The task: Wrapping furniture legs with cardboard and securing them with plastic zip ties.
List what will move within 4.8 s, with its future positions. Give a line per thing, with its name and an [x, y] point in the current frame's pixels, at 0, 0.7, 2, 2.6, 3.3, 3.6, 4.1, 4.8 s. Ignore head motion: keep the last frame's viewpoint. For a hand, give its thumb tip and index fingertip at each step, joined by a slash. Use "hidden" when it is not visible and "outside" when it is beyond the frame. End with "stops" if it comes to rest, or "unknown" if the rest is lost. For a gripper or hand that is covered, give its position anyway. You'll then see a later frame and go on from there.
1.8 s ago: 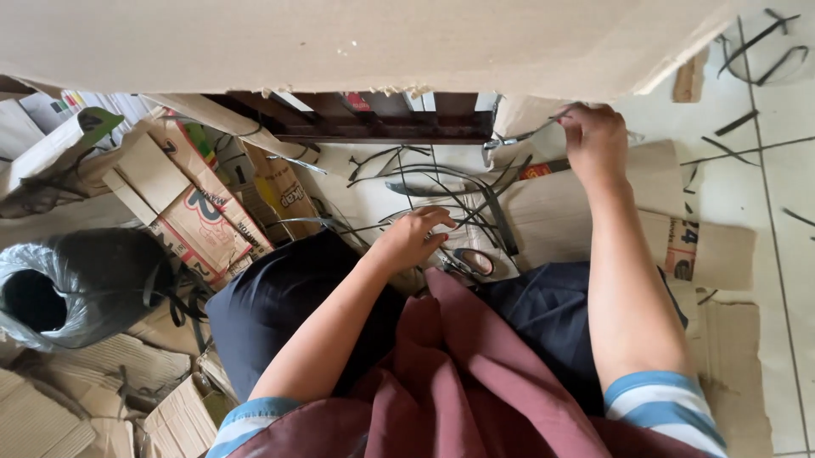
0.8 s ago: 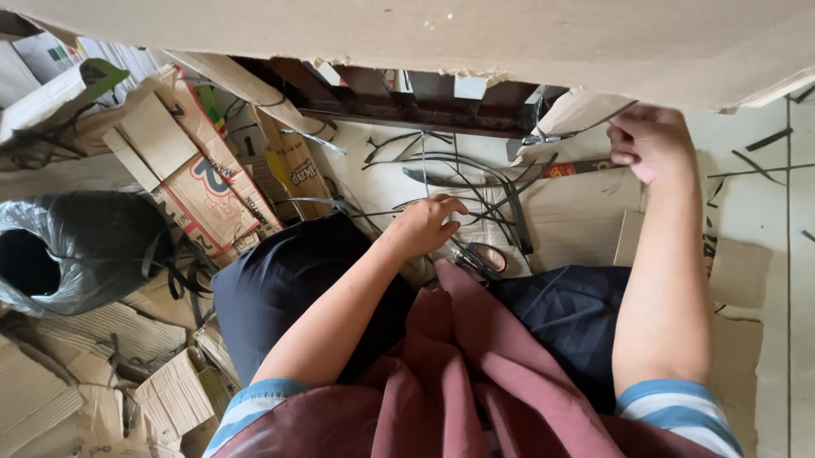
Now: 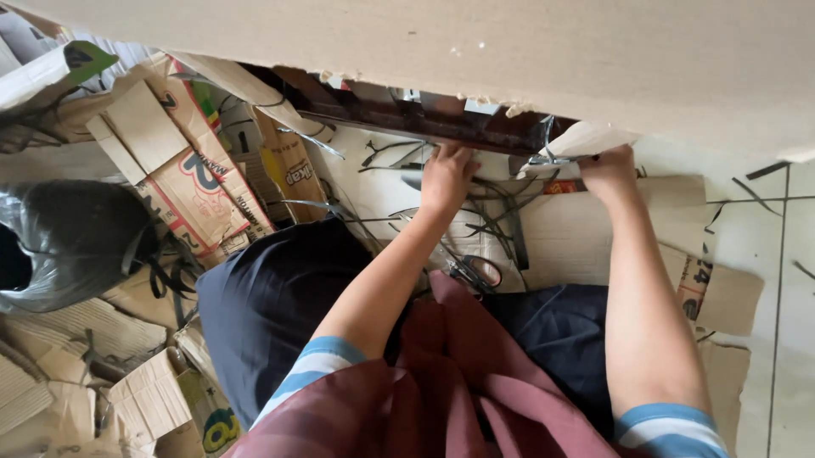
black plastic tie strip: [560, 159] [544, 163] stops
black plastic tie strip: [478, 184] [501, 179] [499, 203] [491, 199] [486, 196] [484, 199] [482, 191] [502, 193]
left hand: [479, 166]/[473, 149] [466, 182]/[478, 188] [492, 207]/[505, 202] [486, 200]/[484, 191] [478, 195]/[475, 193] [483, 199]/[482, 197] [456, 176]/[453, 181] [489, 208]/[491, 210]
right hand: [566, 164]/[572, 169] [519, 165]/[550, 172] [501, 216]/[494, 219] [492, 204]/[494, 198] [490, 201]/[490, 203] [496, 205]/[487, 202] [503, 197]/[505, 194] [515, 188]/[518, 186]

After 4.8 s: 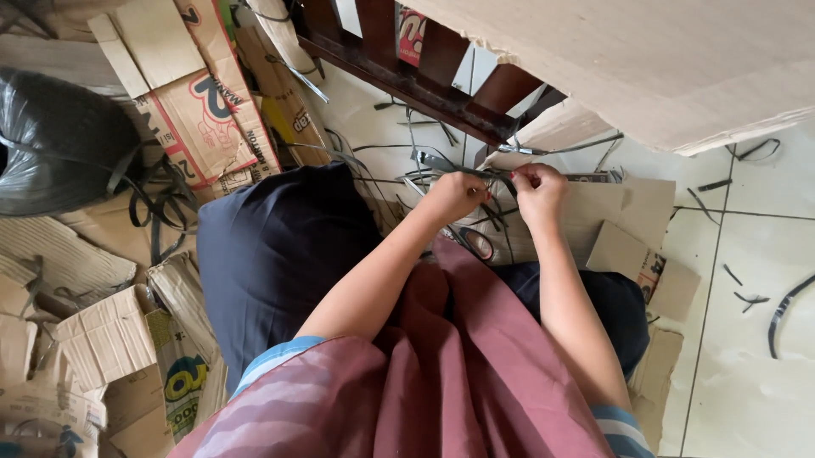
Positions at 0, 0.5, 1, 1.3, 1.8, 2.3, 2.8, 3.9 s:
left hand: [486, 192]/[487, 195] [500, 194]/[506, 198] [500, 182]/[506, 180] [501, 180]/[511, 170] [496, 181]/[493, 185] [495, 177]/[498, 171] [496, 172]/[494, 163] [482, 178]/[484, 177]
right hand: [514, 176]/[517, 175] [518, 177]/[518, 174] [528, 176]/[524, 172] [516, 190]/[517, 182] [508, 188]/[499, 183] [512, 179]/[506, 177] [507, 174]/[501, 184] [490, 184]/[490, 183]

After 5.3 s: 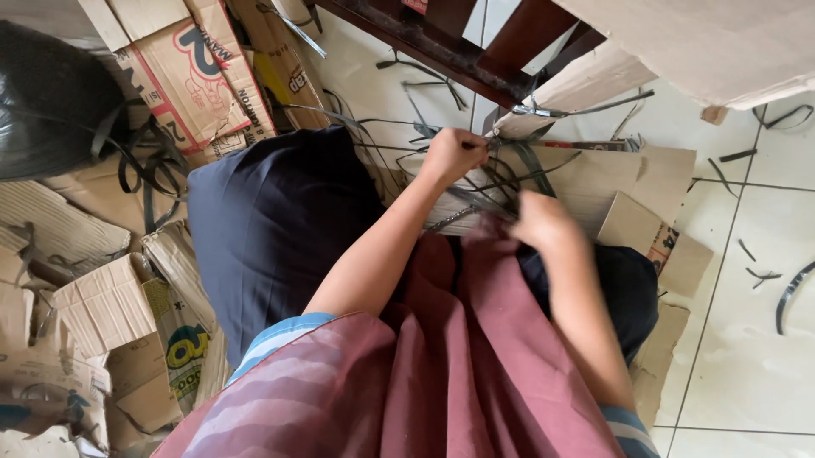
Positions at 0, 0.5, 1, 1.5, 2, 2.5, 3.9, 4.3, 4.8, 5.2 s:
metal scissors: [490, 216] [537, 198] [566, 212] [523, 191] [523, 185] [535, 172] [491, 224] stops
black plastic tie strip: [497, 144] [490, 146] [492, 149] [485, 145] [488, 166] [486, 191] [476, 174] [565, 231] [768, 100] [788, 44]
left hand: [482, 153]/[485, 145] [475, 159]/[479, 161] [481, 165]/[483, 171] [479, 166]/[481, 163] [484, 160]/[481, 162] [463, 195]/[459, 184] [449, 174]/[452, 168] [438, 167]/[438, 145] [639, 70]/[663, 32] [626, 17]/[660, 4]
right hand: [522, 231]/[523, 212] [566, 234]/[561, 227] [618, 265]/[613, 247] [555, 226]/[543, 213] [563, 203]/[554, 200] [549, 205]/[542, 202] [469, 166]/[472, 168] [584, 178]/[575, 154] [811, 163]/outside [794, 46]/[812, 32]

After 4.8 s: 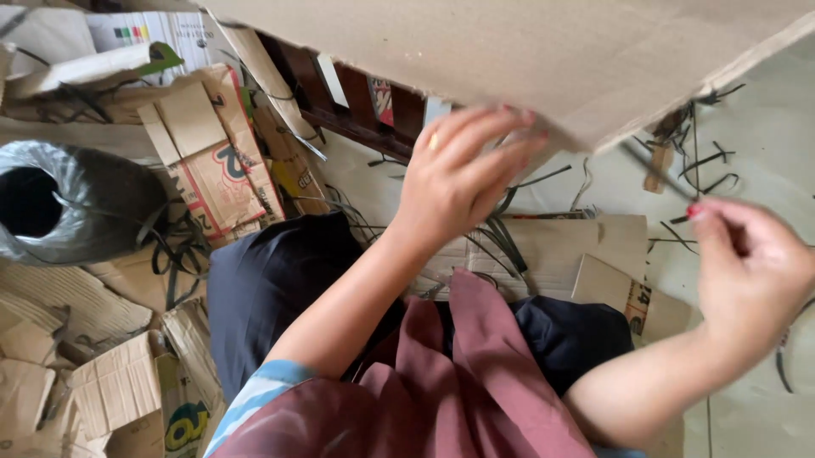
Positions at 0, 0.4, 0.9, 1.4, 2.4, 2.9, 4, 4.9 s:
black plastic tie strip: [656, 172] [656, 134] hidden hidden [493, 150] hidden [531, 196] [572, 170]
left hand: [528, 161]/[535, 137] [509, 131]/[522, 124] [496, 135]/[493, 144] [486, 139]/[494, 133] [480, 152]/[496, 147] [461, 147]/[477, 153] [480, 221]/[487, 230] [576, 165]/[572, 153]
right hand: [701, 215]/[716, 196] [663, 135]/[667, 126] [643, 102]/[635, 126] [661, 104]/[630, 116] [573, 87]/[570, 106] [558, 108]/[557, 110] [577, 174]/[563, 171] [552, 188]/[549, 192]

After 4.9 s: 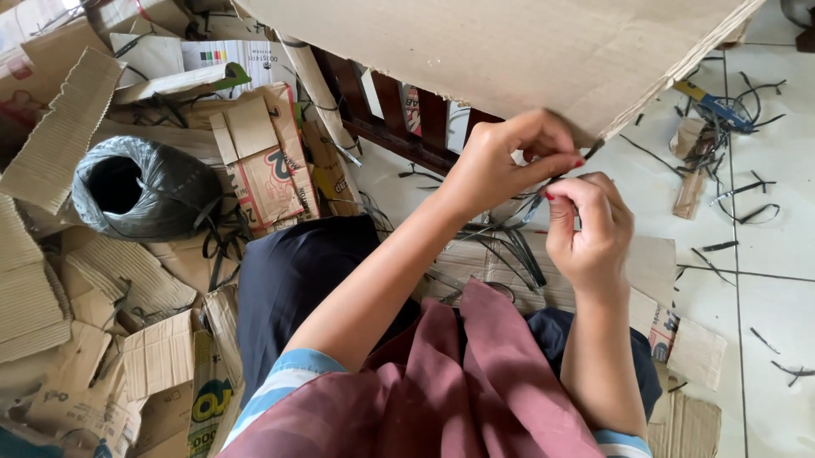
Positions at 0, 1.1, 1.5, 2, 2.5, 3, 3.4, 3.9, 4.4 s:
black plastic tie strip: [570, 165] [557, 157] [544, 155] [529, 175] [517, 182] [533, 179] [569, 164] [546, 149] [569, 139]
left hand: [574, 162]/[570, 149] [555, 154]/[548, 147] [539, 152]/[533, 145] [524, 183]/[522, 175] [495, 170]/[503, 178] [512, 173]/[517, 169] [526, 170]/[529, 173] [488, 161]/[490, 160] [518, 168]/[523, 166]
right hand: [552, 182]/[550, 186] [568, 165]/[549, 169] [565, 168]/[542, 168] [536, 176]/[533, 181] [535, 171]/[548, 189] [546, 190]/[543, 201] [619, 151]/[622, 167] [637, 140]/[641, 147] [624, 125]/[623, 124]

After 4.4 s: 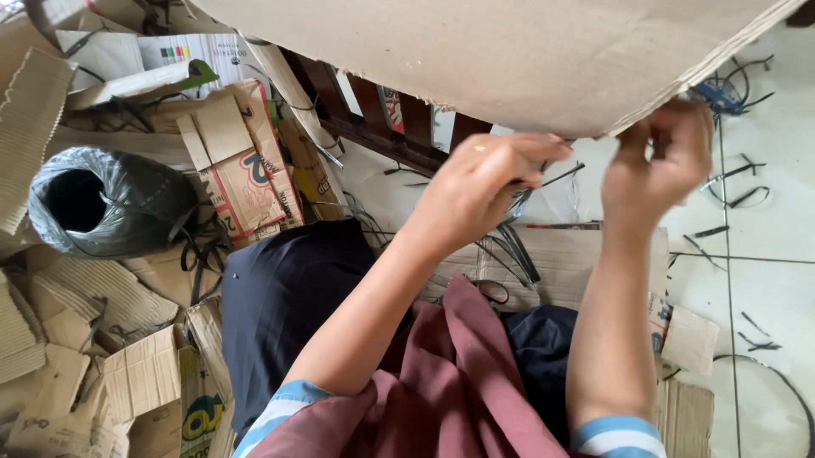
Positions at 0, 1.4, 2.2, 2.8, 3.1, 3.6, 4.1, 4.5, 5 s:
black plastic tie strip: [579, 140] [582, 157] [597, 155] [557, 154] [564, 167] [568, 166] [559, 151] [557, 141] [557, 141]
left hand: [525, 176]/[533, 177] [569, 161]/[568, 162] [577, 171]/[584, 151] [546, 160]/[555, 161] [563, 183]/[557, 179] [560, 168]/[559, 163] [529, 166]/[541, 170] [450, 220]/[448, 196] [433, 299]/[435, 303]
right hand: [636, 119]/[637, 118] [575, 164]/[598, 150] [603, 152]/[588, 165] [592, 154]/[572, 164] [587, 160]/[577, 170] [585, 164]/[580, 181] [631, 135]/[651, 167] [566, 214]/[584, 206] [502, 288]/[504, 279]

